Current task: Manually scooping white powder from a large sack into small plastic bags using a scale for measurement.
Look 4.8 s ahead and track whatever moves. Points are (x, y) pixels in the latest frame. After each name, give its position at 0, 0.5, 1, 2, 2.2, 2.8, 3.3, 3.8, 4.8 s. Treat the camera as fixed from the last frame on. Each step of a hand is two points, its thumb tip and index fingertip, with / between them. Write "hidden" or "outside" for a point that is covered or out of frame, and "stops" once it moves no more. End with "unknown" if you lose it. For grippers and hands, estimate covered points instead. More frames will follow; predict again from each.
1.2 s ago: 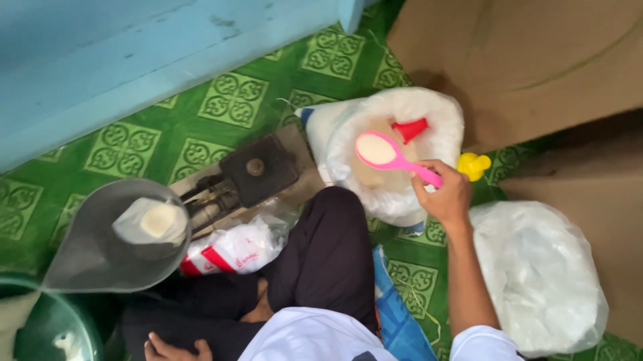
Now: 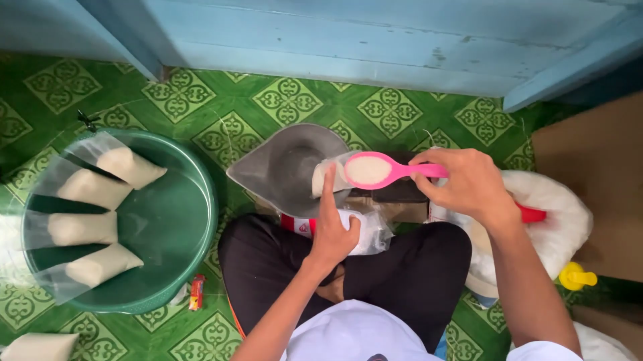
pink plastic scoop: (388, 170) (366, 167) (354, 167) (350, 170) (350, 170) (352, 172) (359, 171) (358, 169) (472, 190)
left hand: (351, 218)/(329, 168) (352, 218)/(328, 167) (340, 218)/(313, 166) (315, 219)/(282, 170) (315, 219)/(282, 171) (315, 220)/(283, 171) (317, 221)/(287, 171) (317, 222)/(289, 172) (326, 242)/(309, 205)
right hand: (418, 174)/(416, 165) (397, 172)/(396, 162) (388, 173)/(388, 164) (383, 174)/(388, 170) (383, 174)/(389, 170) (384, 176)/(389, 172) (393, 174)/(399, 169) (388, 174)/(392, 166) (491, 206)/(492, 197)

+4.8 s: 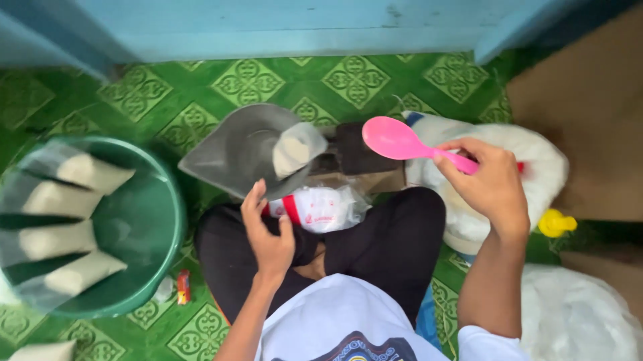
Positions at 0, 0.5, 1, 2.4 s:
pink plastic scoop: (410, 144) (505, 213) (486, 201) (476, 216)
left hand: (283, 219)/(257, 184) (332, 256)/(329, 232) (350, 249)/(351, 230) (290, 144)/(266, 113)
right hand: (439, 159)/(441, 150) (508, 229)/(509, 220) (477, 207)/(480, 205) (309, 140)/(322, 137)

